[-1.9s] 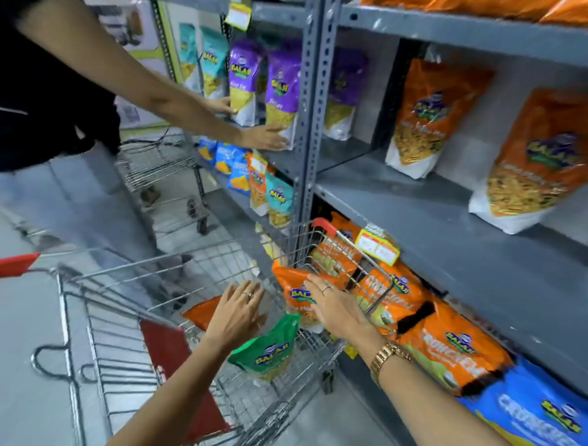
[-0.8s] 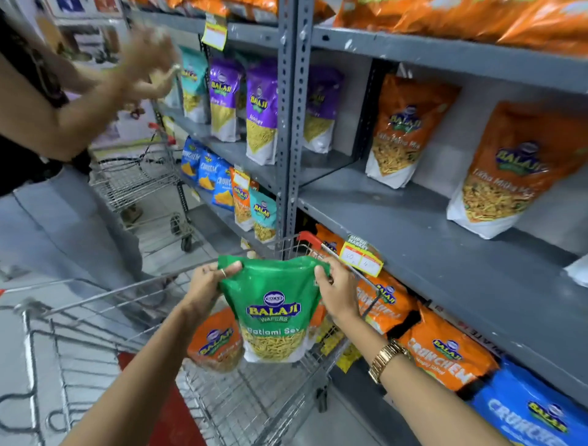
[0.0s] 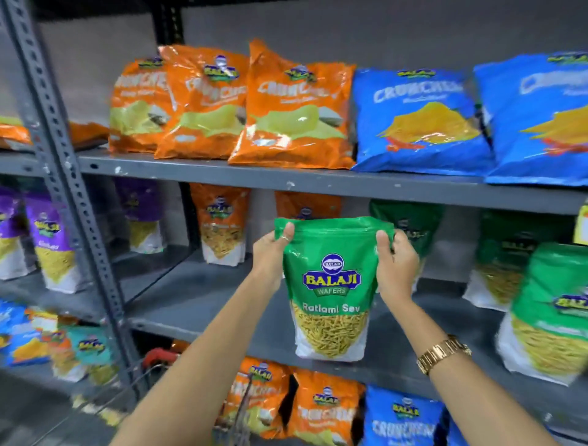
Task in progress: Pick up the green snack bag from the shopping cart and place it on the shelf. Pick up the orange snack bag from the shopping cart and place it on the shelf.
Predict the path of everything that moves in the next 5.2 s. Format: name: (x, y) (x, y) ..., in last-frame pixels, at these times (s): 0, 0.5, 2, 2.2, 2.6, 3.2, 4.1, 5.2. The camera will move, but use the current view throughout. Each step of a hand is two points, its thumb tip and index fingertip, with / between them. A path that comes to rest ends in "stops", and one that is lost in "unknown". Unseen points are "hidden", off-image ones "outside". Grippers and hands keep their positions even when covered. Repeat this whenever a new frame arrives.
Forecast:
green Balaji Ratlami Sev bag: (332, 288) (392, 286) (362, 323) stops
orange Balaji Tikha Mitha Mix bag: outside outside outside outside outside (190, 318) (275, 269) (297, 265)
left hand: (297, 226)/(302, 231) (368, 228)/(370, 233) outside/(120, 439) outside (102, 445)/(104, 425) (148, 250)/(143, 249) (243, 210)/(237, 210) outside
right hand: (382, 229)/(391, 250) (448, 240)/(446, 250) (189, 416)/(186, 398) (196, 425)/(190, 422) (188, 399)/(193, 400) (239, 256)/(236, 272) (311, 220)/(308, 223) (105, 416)/(94, 414)

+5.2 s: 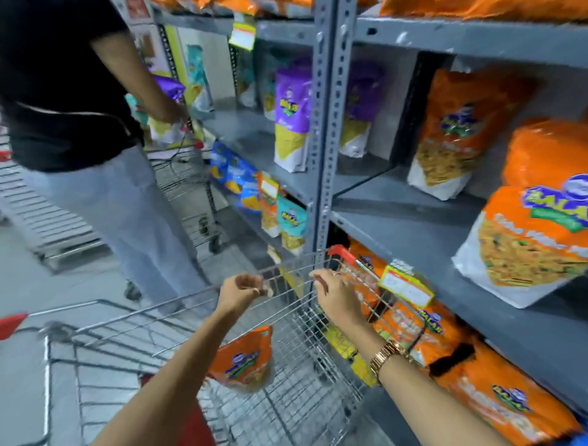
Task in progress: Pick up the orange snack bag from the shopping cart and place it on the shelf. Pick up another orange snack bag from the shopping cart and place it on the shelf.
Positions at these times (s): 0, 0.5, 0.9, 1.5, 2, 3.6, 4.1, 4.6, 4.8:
orange Balaji Tikha Mitha Mix bag: (537, 216) (537, 216) (537, 216) (537, 216) (537, 216) hidden hidden (579, 220) (583, 220)
orange Balaji Tikha Mitha Mix bag: (243, 360) (222, 362) (236, 354) (343, 224) (414, 145) (404, 160) (410, 164) stops
left hand: (260, 302)/(259, 293) (198, 371)/(194, 373) (212, 337)/(217, 334) (302, 158)/(311, 170) (370, 82)/(377, 97) (420, 214)/(377, 172) (429, 217)/(385, 175) (430, 220)/(383, 179) (439, 230)/(402, 184)
right hand: (314, 286)/(307, 279) (274, 337)/(268, 333) (295, 314)/(290, 316) (402, 186)/(401, 188) (477, 96)/(472, 103) unknown

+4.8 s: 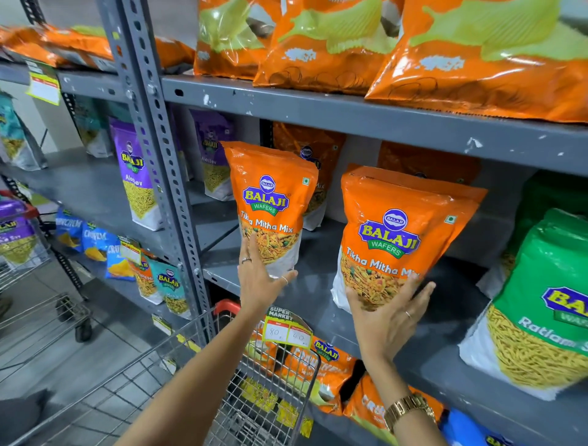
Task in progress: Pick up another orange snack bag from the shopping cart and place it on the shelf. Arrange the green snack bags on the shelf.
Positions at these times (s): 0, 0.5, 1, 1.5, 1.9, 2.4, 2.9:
green Balaji Ratlami Sev bag: (537, 308) (537, 308) (555, 302) (528, 294) (576, 310) (575, 312) outside
left hand: (299, 271)/(257, 233) (411, 325)/(397, 295) outside/(525, 313) outside/(517, 311) outside/(569, 328) stops
right hand: (352, 287)/(415, 276) (567, 399)/outside outside outside outside outside outside

